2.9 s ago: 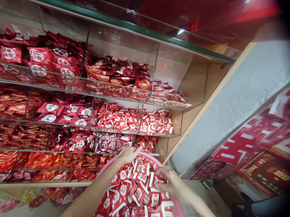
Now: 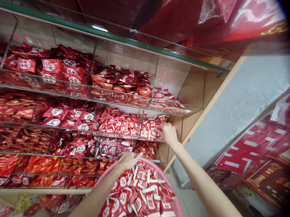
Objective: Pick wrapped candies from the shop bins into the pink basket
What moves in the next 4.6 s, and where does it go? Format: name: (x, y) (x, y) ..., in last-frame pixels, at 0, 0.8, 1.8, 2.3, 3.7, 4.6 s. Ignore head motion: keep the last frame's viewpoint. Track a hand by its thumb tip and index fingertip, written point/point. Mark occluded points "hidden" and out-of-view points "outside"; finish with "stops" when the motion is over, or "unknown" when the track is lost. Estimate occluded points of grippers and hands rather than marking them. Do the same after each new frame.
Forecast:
pink plastic basket: (138, 194) (137, 199) stops
red and white wrapped candy: (159, 128) (160, 139) (159, 187) hidden hidden hidden
red and white wrapped candy: hidden hidden hidden hidden (163, 139) (137, 192)
right hand: (159, 129)/(160, 130) (166, 138)/(166, 140) (157, 189)/(162, 189) (161, 162)/(165, 166) (170, 140)/(171, 144) (141, 188)/(143, 196)

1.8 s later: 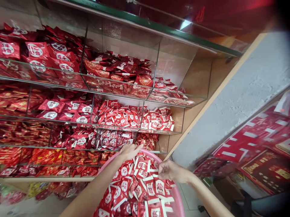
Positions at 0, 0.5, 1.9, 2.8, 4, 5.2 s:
red and white wrapped candy: hidden hidden (164, 131) (138, 180) hidden hidden
red and white wrapped candy: hidden hidden hidden hidden (163, 126) (145, 165)
right hand: (157, 178)/(162, 177) (161, 153)/(165, 157) (171, 132)/(172, 136) (142, 177)/(143, 184) (165, 125)/(169, 131) (151, 158)/(157, 165)

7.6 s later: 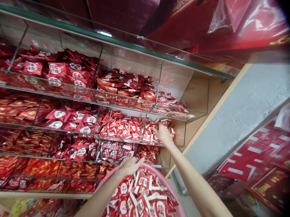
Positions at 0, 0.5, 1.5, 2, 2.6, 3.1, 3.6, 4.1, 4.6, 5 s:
pink plastic basket: (138, 198) (139, 203) (138, 210) (138, 211) (138, 209) (139, 207) (139, 207) (139, 208) (138, 212) (138, 211)
red and white wrapped candy: hidden (154, 128) (160, 178) (159, 188) (155, 189) hidden hidden hidden hidden hidden
red and white wrapped candy: hidden hidden hidden hidden hidden (157, 137) (156, 137) (158, 137) (168, 145) (154, 180)
right hand: (153, 128)/(158, 124) (153, 127)/(157, 123) (160, 182)/(156, 172) (162, 192)/(158, 188) (157, 191)/(155, 187) (161, 135)/(161, 136) (158, 132)/(157, 134) (161, 131)/(160, 135) (174, 140)/(173, 142) (157, 170)/(157, 175)

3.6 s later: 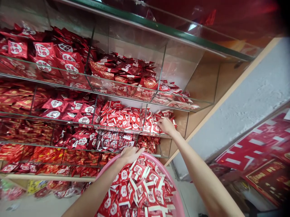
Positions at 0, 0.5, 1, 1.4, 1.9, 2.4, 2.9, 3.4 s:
red and white wrapped candy: (156, 128) (158, 128) (168, 135) (152, 168) (149, 177) stops
right hand: (159, 123)/(158, 125) (161, 122)/(161, 125) (174, 131)/(173, 133) (156, 159)/(156, 164) (152, 167)/(153, 171) (161, 143)/(161, 147) (161, 125)/(167, 118) (165, 123)/(169, 118)

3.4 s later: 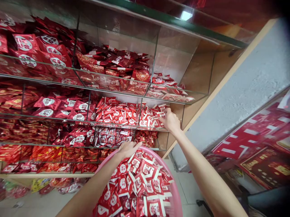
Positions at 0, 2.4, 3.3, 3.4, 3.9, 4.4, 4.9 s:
red and white wrapped candy: hidden hidden hidden hidden (149, 121) (156, 142) (172, 181)

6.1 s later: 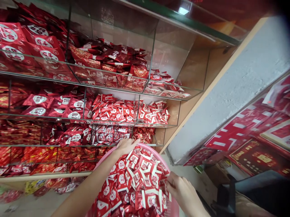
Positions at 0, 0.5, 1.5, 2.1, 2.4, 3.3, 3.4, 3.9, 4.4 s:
pink plastic basket: (133, 184) (133, 180) (133, 176) (133, 180) (134, 180) (134, 180) stops
red and white wrapped candy: hidden hidden (147, 112) (149, 122) (146, 151) (142, 152) (142, 152) hidden hidden
right hand: (170, 182)/(173, 188) (162, 176)/(170, 183) (145, 120)/(146, 114) (149, 129)/(150, 123) (146, 154)/(145, 147) (141, 156)/(142, 152) (141, 156)/(142, 151) (143, 117)/(144, 116) (141, 122)/(141, 114)

